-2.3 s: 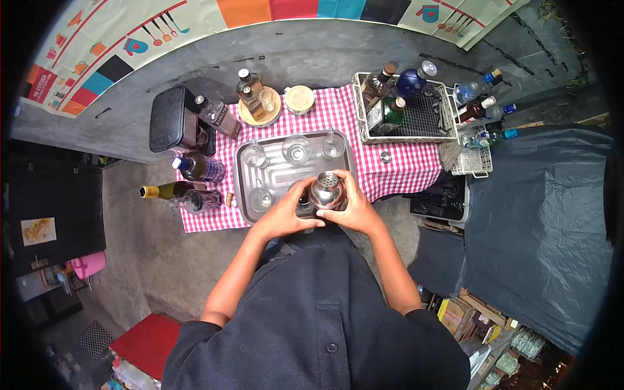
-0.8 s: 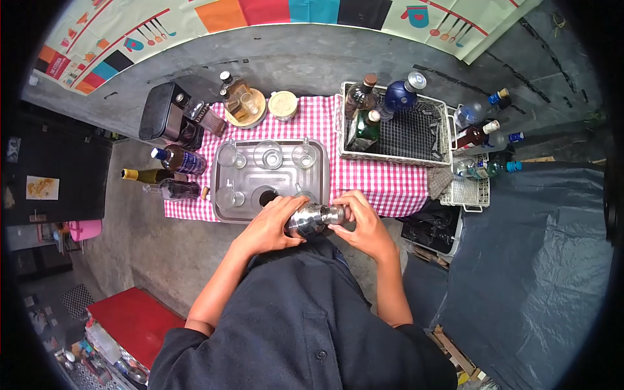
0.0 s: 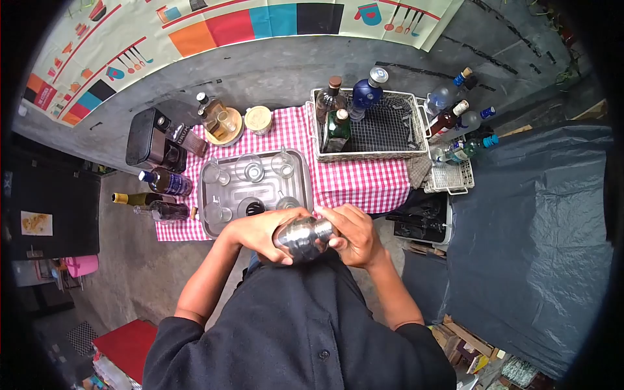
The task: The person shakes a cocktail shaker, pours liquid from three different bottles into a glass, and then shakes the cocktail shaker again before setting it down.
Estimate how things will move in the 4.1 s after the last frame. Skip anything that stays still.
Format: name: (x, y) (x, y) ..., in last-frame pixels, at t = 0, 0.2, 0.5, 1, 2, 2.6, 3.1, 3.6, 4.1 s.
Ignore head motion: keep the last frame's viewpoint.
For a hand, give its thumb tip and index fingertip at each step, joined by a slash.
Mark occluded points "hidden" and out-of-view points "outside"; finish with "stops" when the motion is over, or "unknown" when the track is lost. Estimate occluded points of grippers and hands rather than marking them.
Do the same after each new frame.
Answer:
steel cocktail shaker cup: (283, 245) (272, 251) (284, 235) (294, 214) (300, 215) (307, 214) (307, 204) (272, 210) (253, 211)
steel shaker strainer lid: (311, 234) (310, 244) (309, 216) (303, 199) (313, 199) (319, 200) (347, 175) stops
small steel shaker cap: (327, 230) (331, 242) (322, 208) (312, 185) (322, 186) (329, 186) (366, 160) (349, 165) (347, 173)
left hand: (289, 265)/(311, 224) (279, 267)/(313, 237) (298, 246)/(308, 211) (309, 232)/(294, 189) (315, 230)/(293, 175) (324, 230)/(303, 175) (322, 237)/(298, 154) (291, 230)/(263, 184) (272, 229)/(246, 193)
right hand: (328, 234)/(324, 203) (322, 250)/(331, 226) (315, 206)/(326, 199) (307, 180)/(313, 179) (301, 214)/(298, 186) (310, 213)/(306, 186) (354, 185)/(340, 152) (337, 175)/(348, 162) (338, 182)/(349, 159)

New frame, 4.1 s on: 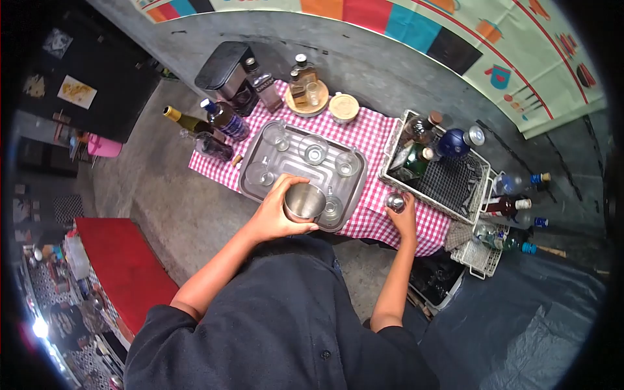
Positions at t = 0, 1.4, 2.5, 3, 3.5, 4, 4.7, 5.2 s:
steel cocktail shaker cup: (304, 202) (250, 152) (261, 158) stops
clear shot glass: (187, 135) (187, 135) (209, 153) (207, 155) (190, 161) (178, 157) (213, 117) (241, 120)
red wine bottle with pink label: (215, 148) (215, 148) (215, 148) (214, 147) (219, 149) (220, 155) (271, 146) (314, 147)
left hand: (313, 228)/(307, 181) (170, 155)/(173, 143) (209, 162)/(206, 146) (208, 161)/(205, 149) (194, 164)/(190, 154) (180, 161)/(177, 148) (209, 130)/(213, 102) (243, 135)/(242, 102)
right hand: (386, 207)/(407, 191) (243, 164)/(250, 141) (200, 161)/(214, 133) (201, 157)/(213, 132) (204, 157)/(216, 137) (198, 158)/(220, 136) (247, 140)/(260, 117) (301, 175)/(320, 135)

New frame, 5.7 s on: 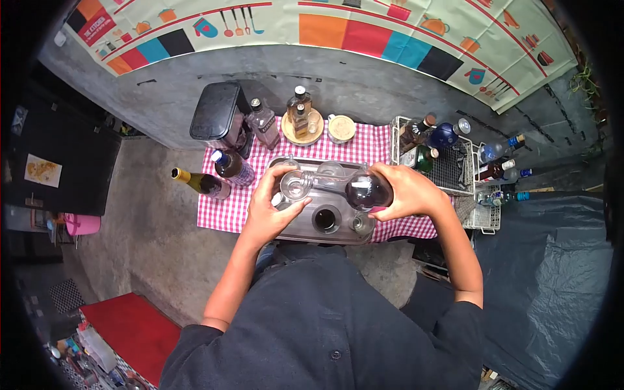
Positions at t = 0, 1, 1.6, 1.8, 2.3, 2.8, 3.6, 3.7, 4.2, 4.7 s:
clear shot glass: (294, 185) (267, 188) (273, 192) (275, 192) (277, 193) (279, 193) (281, 193) (281, 193) (257, 199) (192, 210)
red wine bottle with pink label: (363, 189) (338, 194) (343, 196) (344, 196) (346, 197) (346, 197) (347, 197) (347, 198) (325, 207) (243, 211)
left hand: (306, 202)/(295, 170) (276, 205)/(266, 174) (280, 208)/(272, 178) (281, 208)/(273, 177) (287, 209)/(276, 178) (288, 208)/(278, 178) unknown
right hand: (376, 213)/(371, 176) (356, 221)/(353, 177) (361, 221)/(359, 182) unknown

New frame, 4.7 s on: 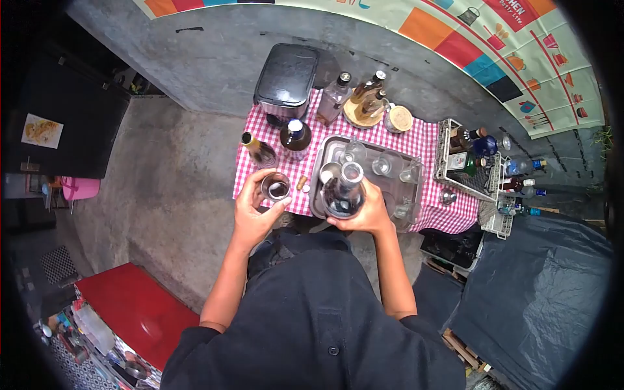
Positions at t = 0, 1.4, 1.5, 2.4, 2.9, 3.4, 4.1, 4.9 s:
clear shot glass: (276, 187) (241, 200) (244, 200) (334, 196) (340, 186) (335, 187) (344, 187) (288, 195)
red wine bottle with pink label: (344, 195) (284, 170) stops
left hand: (288, 201)/(275, 171) (250, 215)/(240, 185) (254, 214)/(245, 185) (338, 210)/(337, 185) (339, 194)/(329, 176) (332, 185)/(325, 180) (344, 190)/(337, 181) (293, 212)/(289, 187)
right hand: (329, 220)/(342, 175) (273, 182)/(290, 157) (275, 185)/(289, 158) (335, 211)/(346, 194) (342, 196)/(350, 183) (338, 186)/(343, 181) (345, 196)/(350, 184) (304, 202)/(307, 163)

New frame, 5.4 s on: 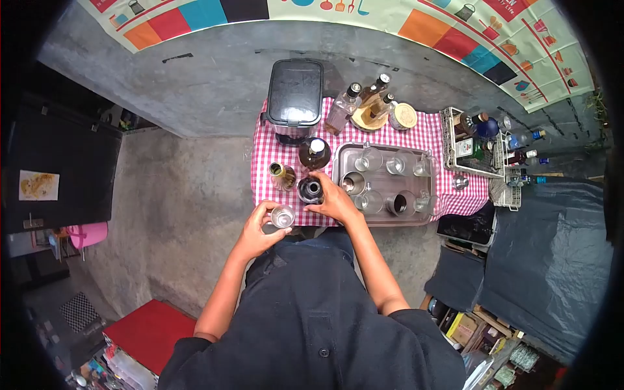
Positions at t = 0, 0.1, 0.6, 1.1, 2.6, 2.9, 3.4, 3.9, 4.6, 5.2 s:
clear shot glass: (282, 217) (279, 216) (275, 214) (275, 211) (422, 190) (432, 192) (439, 192) stops
red wine bottle with pink label: (311, 190) (310, 189) (311, 189) (325, 198) (456, 198) (463, 195) (469, 196) stops
left hand: (286, 231)/(281, 208) (284, 230)/(279, 207) (281, 228)/(276, 205) (280, 225)/(275, 201) (423, 206)/(423, 176) (433, 206)/(433, 180) (439, 206)/(440, 181) stops
right hand: (306, 210)/(312, 172) (305, 210)/(312, 173) (302, 202)/(313, 175) (312, 214)/(330, 187) (465, 218)/(460, 184) (472, 213)/(468, 182) (480, 212)/(477, 183) (483, 211)/(481, 185) stops

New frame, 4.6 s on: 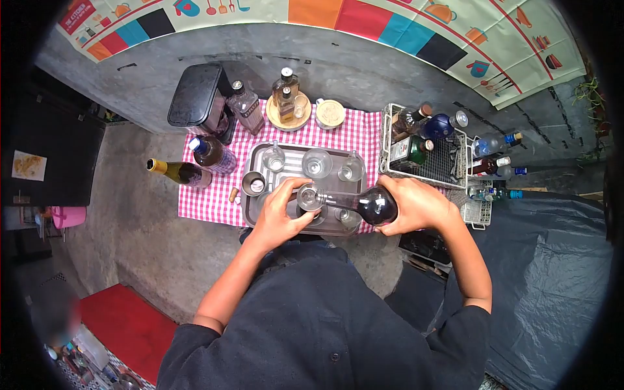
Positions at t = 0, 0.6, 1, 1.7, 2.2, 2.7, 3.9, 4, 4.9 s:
clear shot glass: (310, 198) (310, 200) (308, 199) (276, 192) (216, 184) (175, 181) (163, 190) (163, 190) (143, 195)
red wine bottle with pink label: (371, 205) (371, 207) (369, 207) (341, 205) (277, 203) (227, 202) (205, 208) (206, 208) (196, 202)
left hand: (315, 213)/(309, 183) (314, 215)/(310, 185) (313, 213)/(307, 183) (283, 210)/(279, 177) (222, 201)/(217, 167) (179, 197)/(176, 165) (166, 205)/(162, 177) (167, 205)/(162, 177) (148, 209)/(143, 182)
right hand: (383, 229)/(386, 192) (382, 231)/(386, 195) (380, 231)/(384, 196) (350, 233)/(356, 193) (278, 231)/(291, 190) (226, 232)/(238, 188) (205, 237)/(223, 197) (206, 237)/(223, 197) (189, 221)/(199, 186)

